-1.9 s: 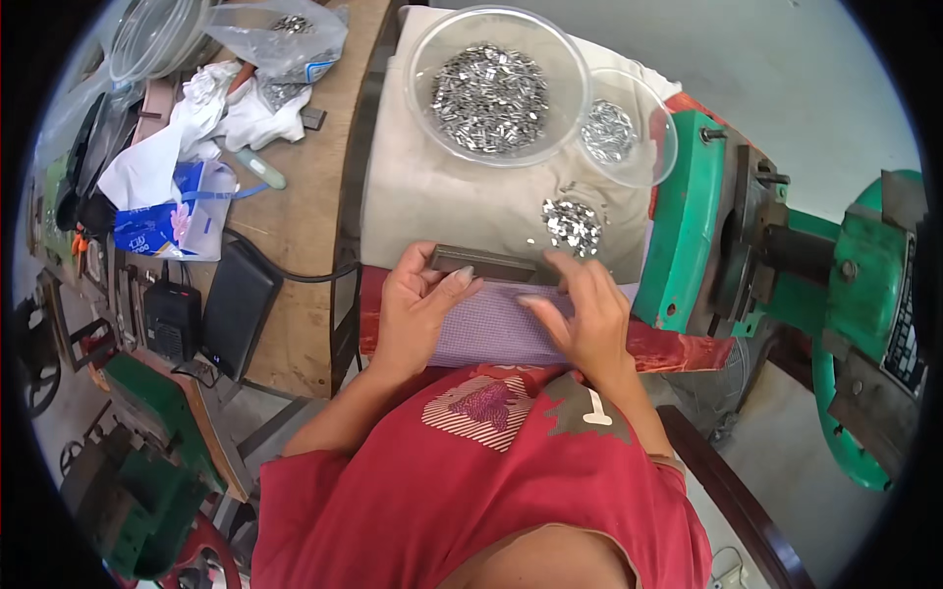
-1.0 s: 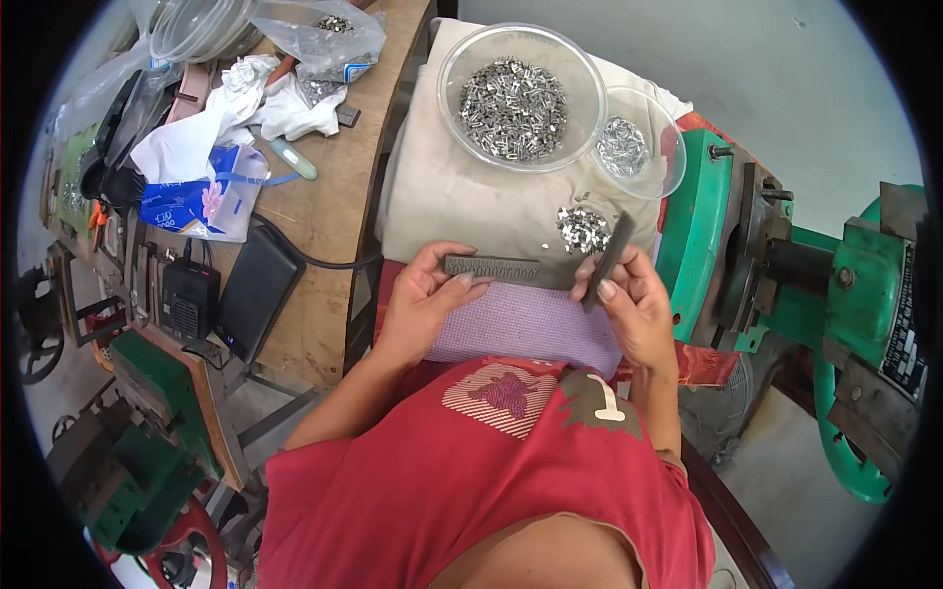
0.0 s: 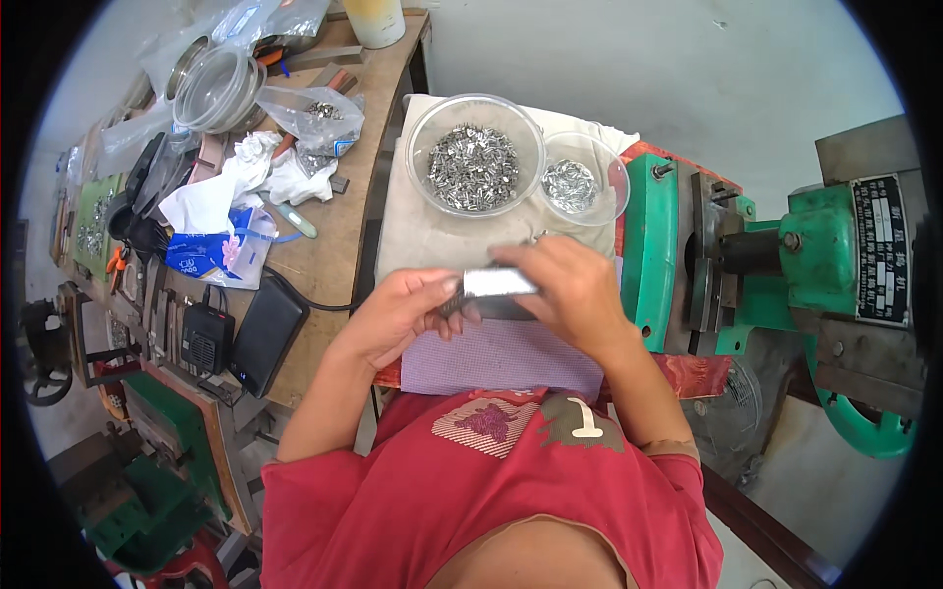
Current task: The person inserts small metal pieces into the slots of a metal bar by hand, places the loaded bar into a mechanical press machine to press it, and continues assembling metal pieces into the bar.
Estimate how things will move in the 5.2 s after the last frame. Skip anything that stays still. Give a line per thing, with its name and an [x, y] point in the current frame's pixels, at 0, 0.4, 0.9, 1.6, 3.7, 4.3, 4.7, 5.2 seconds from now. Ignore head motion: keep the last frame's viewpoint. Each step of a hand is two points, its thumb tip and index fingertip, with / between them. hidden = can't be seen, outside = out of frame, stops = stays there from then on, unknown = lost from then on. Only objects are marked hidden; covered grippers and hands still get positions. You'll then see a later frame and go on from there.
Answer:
slotted dark metal bar: [486, 302] [470, 163] [463, 155] [449, 173] [453, 145] [440, 142] [412, 156] [425, 186]
flat plain metal strip: [501, 281] [516, 154] [496, 168] [493, 177] [481, 164] [458, 135] [459, 142] [520, 233]
left hand: [450, 279]/[475, 286] [457, 187]/[454, 162] [447, 188]/[439, 161] [436, 217]/[432, 183] [449, 137]/[462, 131] [427, 110]/[455, 126] [393, 124]/[421, 134] [388, 154]/[424, 150]
right hand: [509, 289]/[503, 250] [525, 175]/[526, 167] [491, 177]/[500, 178] [481, 171]/[491, 171] [500, 172]/[498, 151] [483, 140]/[485, 130] [481, 152]/[479, 141] [530, 252]/[524, 222]

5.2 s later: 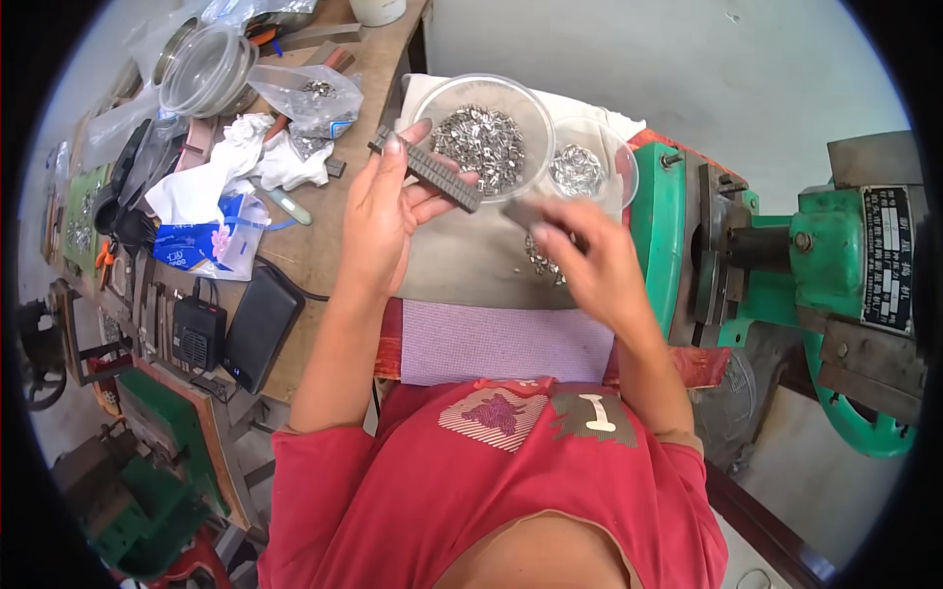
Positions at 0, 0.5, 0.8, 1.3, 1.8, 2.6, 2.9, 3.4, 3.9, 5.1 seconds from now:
slotted dark metal bar: [426, 168] [532, 337] [530, 324] [527, 325] [540, 328] stops
flat plain metal strip: [530, 219] [610, 342] [622, 342] hidden hidden [630, 339] stops
left hand: [386, 135]/[423, 130] [543, 349]/[544, 324] [538, 342]/[547, 325] [486, 340]/[490, 316] [500, 283]/[505, 270] [484, 316]/[484, 309] [488, 332]/[488, 324] [497, 335]/[497, 326] [505, 336]/[504, 324] [504, 340]/[505, 326]
right hand: [535, 238]/[529, 207] [600, 354]/[607, 333] [604, 357]/[612, 340] [541, 282]/[539, 270] [554, 287]/[553, 275] [527, 321]/[532, 311] [546, 317]/[549, 304] [534, 279]/[545, 273] [531, 299]/[532, 288] [544, 319]/[545, 305]

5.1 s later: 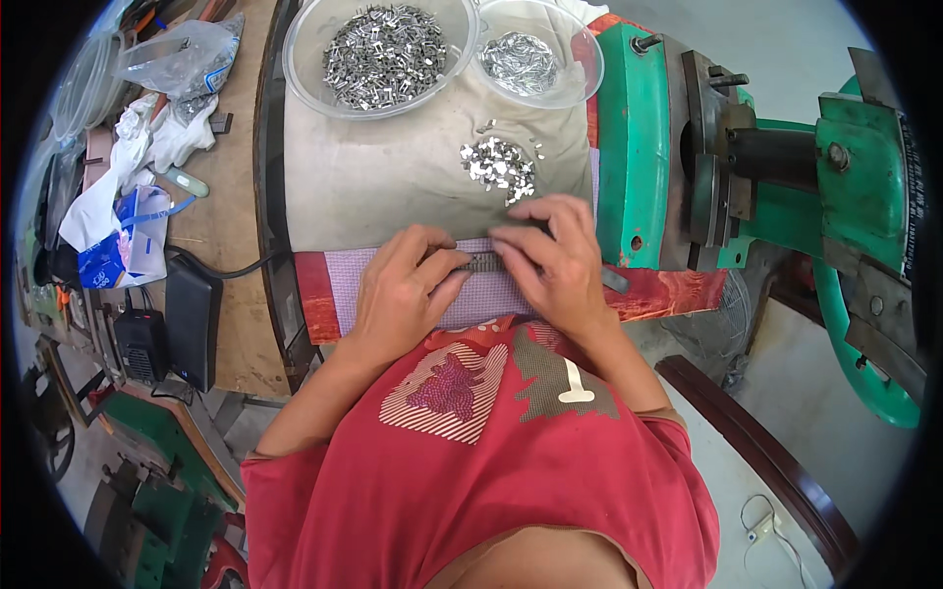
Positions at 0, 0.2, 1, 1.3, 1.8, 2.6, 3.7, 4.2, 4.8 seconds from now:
right hand: [503, 249]/[502, 233] [504, 205]/[506, 190] [503, 267]/[505, 253] [523, 218]/[522, 202] [509, 220]/[512, 208] [507, 273]/[510, 258] [525, 224]/[532, 210] [511, 269]/[514, 256] [516, 221]/[525, 208]

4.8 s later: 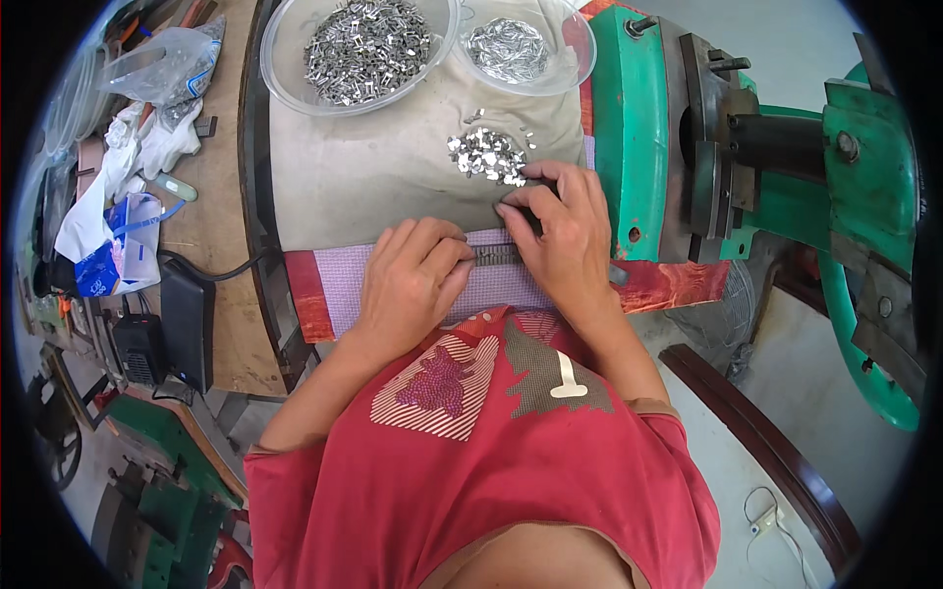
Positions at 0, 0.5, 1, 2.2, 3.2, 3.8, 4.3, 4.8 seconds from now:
slotted dark metal bar: [495, 255] [492, 255] [496, 255] [492, 260] [484, 262] [490, 260] [489, 262] [470, 251]
left hand: [459, 268]/[458, 258] [472, 269]/[470, 252] [467, 275]/[464, 248] [464, 274]/[460, 260] [446, 282]/[442, 263] [447, 275]/[444, 264] [454, 283]/[447, 257] [431, 273]/[425, 246]
right hand: [508, 213]/[517, 199] [513, 257]/[510, 241] [507, 192]/[512, 178] [507, 243]/[505, 232] [502, 269]/[505, 257] [513, 247]/[513, 234] [499, 193]/[498, 178] [505, 197]/[505, 187]

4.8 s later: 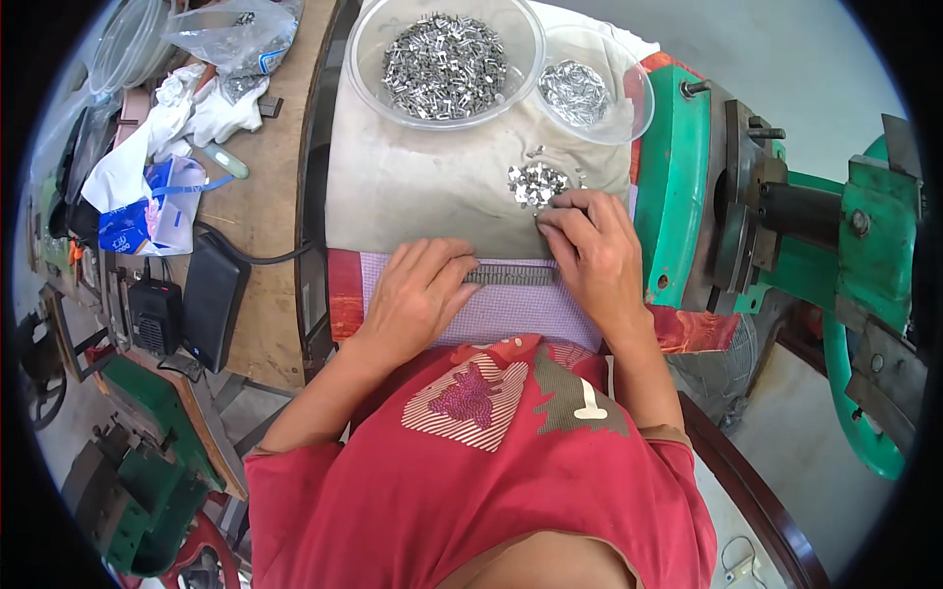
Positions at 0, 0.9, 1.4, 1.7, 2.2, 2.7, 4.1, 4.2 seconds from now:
left hand: [467, 291]/[467, 265] [482, 289]/[482, 267] [499, 285]/[501, 269] [498, 286]/[499, 269] [508, 287]/[506, 270] [497, 290]/[495, 258] [498, 302]/[500, 276] [499, 303]/[500, 276]
right hand: [548, 229]/[551, 220] [548, 246]/[553, 236] [555, 244]/[555, 229] [544, 221]/[542, 209] [552, 229]/[552, 215] [536, 217]/[552, 212] [555, 259]/[557, 245] [557, 262]/[557, 247]

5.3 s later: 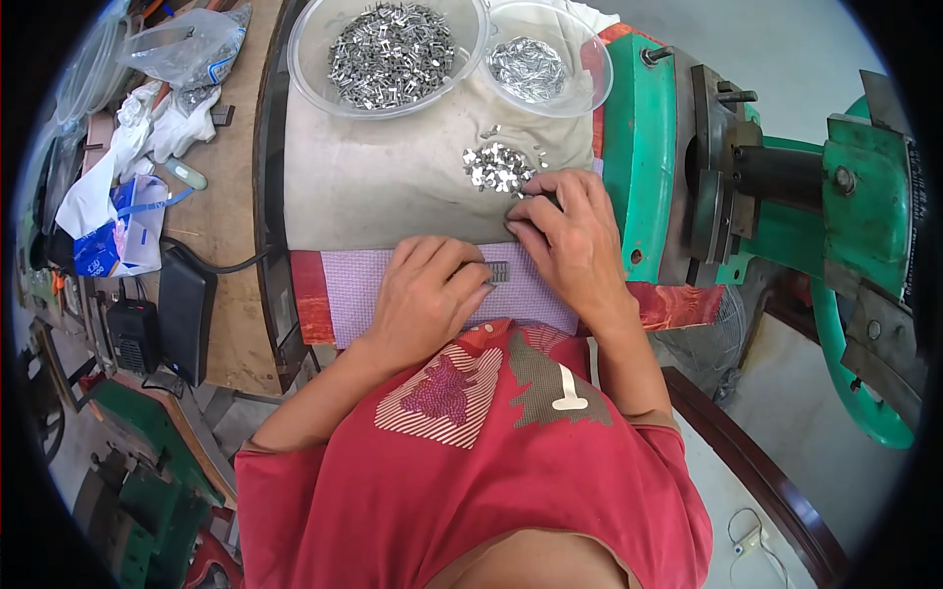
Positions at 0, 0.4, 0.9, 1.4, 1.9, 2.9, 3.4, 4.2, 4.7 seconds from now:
slotted dark metal bar: [483, 272] [482, 272] [490, 272] [492, 271] [480, 273] [492, 272] [490, 273] [455, 273] [456, 273]
left hand: [479, 293]/[478, 272] [474, 292]/[470, 269] [484, 290]/[488, 273] [489, 286]/[486, 274] [468, 295]/[469, 270] [474, 284]/[481, 273] [474, 291]/[474, 272] [407, 298]/[399, 267] [406, 292]/[409, 265]
right hand: [519, 229]/[522, 215] [507, 282]/[515, 269] [541, 241]/[541, 228] [518, 205]/[530, 198] [520, 260]/[525, 252] [513, 279]/[513, 269] [518, 287]/[515, 273] [501, 293]/[499, 273] [507, 287]/[504, 259]

